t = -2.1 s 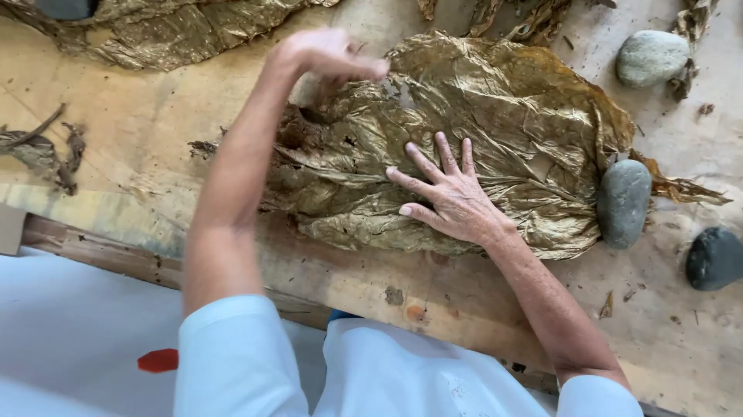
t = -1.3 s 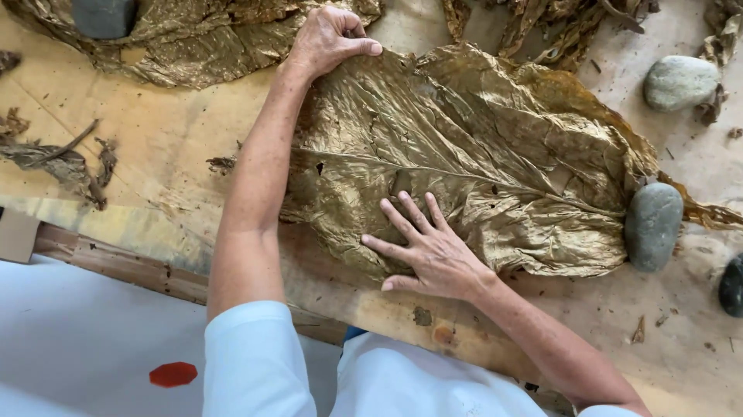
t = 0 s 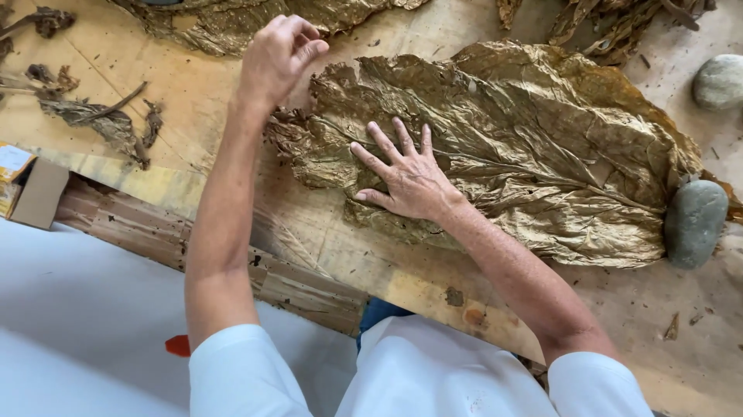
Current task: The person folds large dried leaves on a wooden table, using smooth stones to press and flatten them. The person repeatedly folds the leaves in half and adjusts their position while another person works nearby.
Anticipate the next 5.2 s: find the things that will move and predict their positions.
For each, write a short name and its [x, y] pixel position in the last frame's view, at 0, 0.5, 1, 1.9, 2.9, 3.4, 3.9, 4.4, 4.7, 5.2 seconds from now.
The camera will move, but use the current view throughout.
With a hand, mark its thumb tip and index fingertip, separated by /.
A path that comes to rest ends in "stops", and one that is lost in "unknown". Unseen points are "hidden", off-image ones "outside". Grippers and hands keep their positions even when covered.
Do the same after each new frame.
large golden dried leaf: [488, 162] [488, 163] [482, 156] [476, 164] [481, 173] [486, 171] [465, 190] [466, 186] [466, 182] [475, 179]
left hand: [330, 45]/[311, 43] [354, 150]/[361, 102] [308, 142]/[327, 145] [334, 218]/[347, 147] [372, 229]/[372, 224] [377, 244]/[371, 242] [384, 256]/[384, 225] [454, 231]/[487, 181] stops
right hand: [357, 196]/[352, 143] [386, 257]/[398, 223] [368, 237]/[387, 203] [385, 225]/[389, 220] [410, 244]/[404, 232] [402, 246]/[409, 237] [465, 296]/[459, 285] [475, 336]/[464, 312] [503, 306]/[505, 298] [533, 317]/[549, 290]

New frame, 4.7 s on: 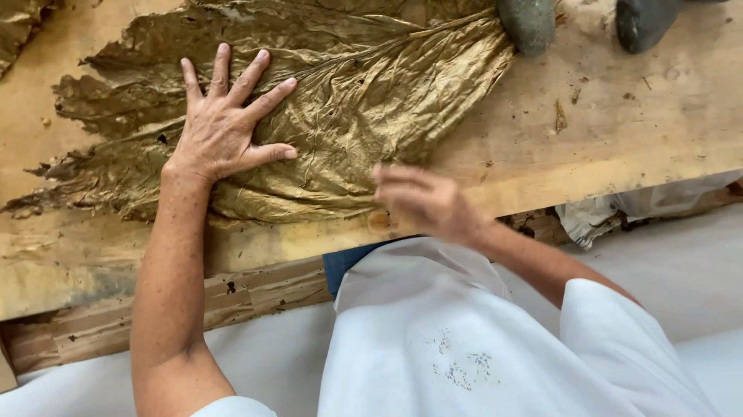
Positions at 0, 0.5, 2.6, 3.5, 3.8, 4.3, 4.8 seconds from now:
large golden dried leaf: [302, 98] [302, 90] [288, 105] [288, 105] [312, 88] [300, 87] [303, 80]
elongated dark blue-gray stone: hidden hidden outside [105, 150] stops
left hand: [294, 157]/[293, 83] [296, 156]/[294, 79] [436, 258]/[422, 179] [356, 224]/[349, 185] [128, 52]/[107, 69] [126, 15]/[110, 45] [237, 14]/outside
right hand: [385, 198]/[376, 190] [421, 190]/[421, 156] outside outside outside outside outside

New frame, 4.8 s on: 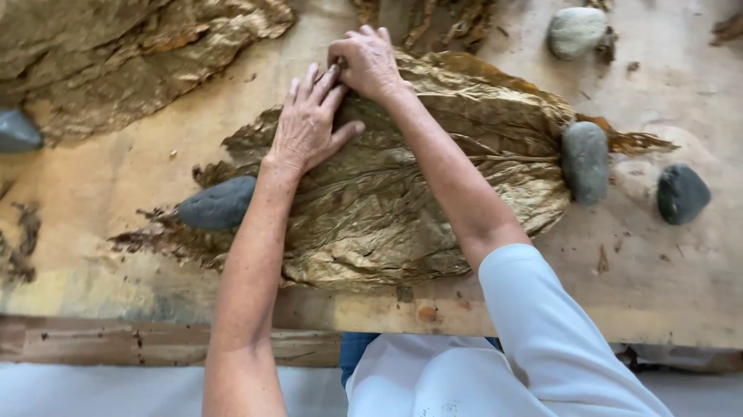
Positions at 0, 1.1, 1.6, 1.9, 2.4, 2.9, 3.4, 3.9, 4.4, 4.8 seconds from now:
large golden dried leaf: [383, 174] [395, 178] [394, 176] [394, 176] [394, 176] [394, 176] [391, 168] [394, 182] [388, 190] [378, 205]
pale round stone: [577, 32] [577, 32] [567, 24] [569, 21] [490, 46] hidden hidden hidden hidden hidden
left hand: [363, 125]/[344, 84] [451, 105]/[457, 71] [485, 92]/[474, 50] [489, 101]/[472, 57] [462, 69]/[469, 47] [427, 143]/[427, 125] [427, 292]/[434, 261] [432, 321]/[434, 297] [429, 326]/[436, 312] [421, 333]/[427, 327]
right hand: [339, 68]/[332, 65] [465, 35]/[471, 24] [538, 51]/[569, 4] [539, 44]/outside [470, 76]/[491, 17] [483, 152]/[487, 150] [459, 283]/[460, 274] [452, 320]/[443, 307] [462, 317]/[459, 310] [476, 297]/[472, 292]

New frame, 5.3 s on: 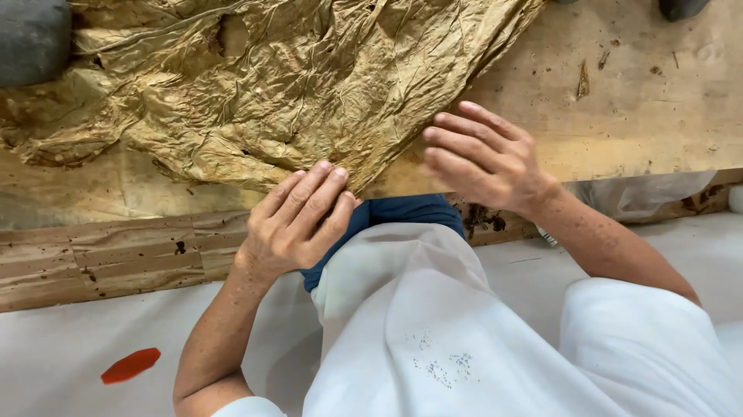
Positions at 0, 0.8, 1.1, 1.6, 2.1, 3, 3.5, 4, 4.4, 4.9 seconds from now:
large golden dried leaf: [261, 52] [281, 33] outside outside [278, 1] outside outside outside stops
left hand: [351, 198]/[354, 196] [393, 198]/[382, 171] [404, 188]/[430, 123] [412, 206]/[439, 132] [403, 237]/[435, 169] outside outside outside outside outside
right hand: [426, 163]/[418, 153] [407, 193]/[406, 192] [415, 190]/[417, 176] [492, 124]/[505, 102] [393, 141]/[353, 82] outside outside outside outside outside

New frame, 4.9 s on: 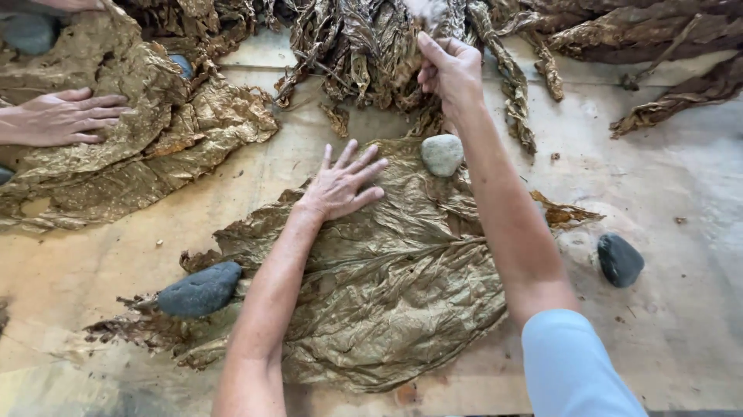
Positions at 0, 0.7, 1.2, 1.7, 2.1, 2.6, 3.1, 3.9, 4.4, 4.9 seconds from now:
dried leaf with holes: [439, 75] [384, 224] [404, 233] [415, 244] [416, 246] [420, 259] [437, 263] [431, 233] [426, 190] [411, 184]
left hand: [382, 191]/[386, 158] [387, 261]/[382, 262] [421, 298]/[415, 290] [423, 307]/[417, 302] [416, 307]/[411, 303] [349, 315]/[348, 313] [364, 342]/[363, 337] [411, 169]/[372, 152] [357, 128]/[345, 129] [285, 149]/[276, 175]
right hand: [418, 41]/[420, 53] [425, 343]/[424, 339] [414, 274]/[409, 274] [423, 286]/[420, 287] [421, 297]/[421, 294] [484, 300]/[487, 302] [498, 330]/[504, 323] [439, 135]/[435, 129] [523, 104]/[514, 94] [550, 114]/[536, 117]

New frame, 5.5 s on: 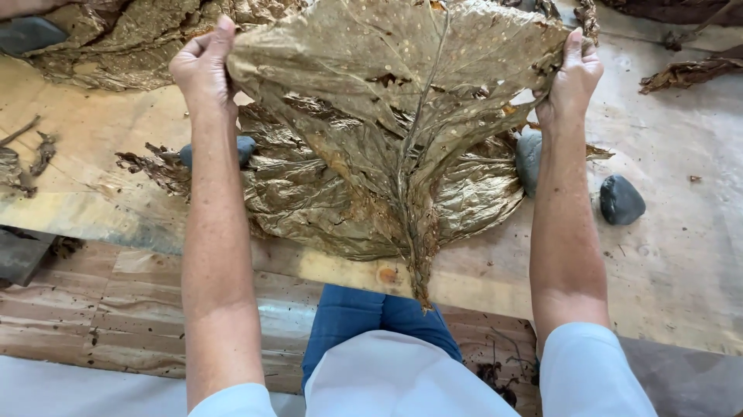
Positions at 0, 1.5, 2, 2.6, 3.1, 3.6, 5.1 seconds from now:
dried leaf with holes: [424, 93] [439, 121] [430, 120] [521, 138] [534, 210] [495, 222] [428, 184]
left hand: [225, 21]/[218, 33] [315, 86]/[317, 93] [274, 92]/[275, 100] [446, 324]/[449, 317] [414, 190]/[417, 189] [385, 155]/[379, 161] [221, 82]/[226, 83]
right hand: [580, 30]/[568, 43] [538, 122]/[531, 129] [559, 136]/[546, 140] [693, 23]/[684, 43] [657, 156]/[647, 155] [402, 137]/[419, 111] [505, 66]/[510, 59]

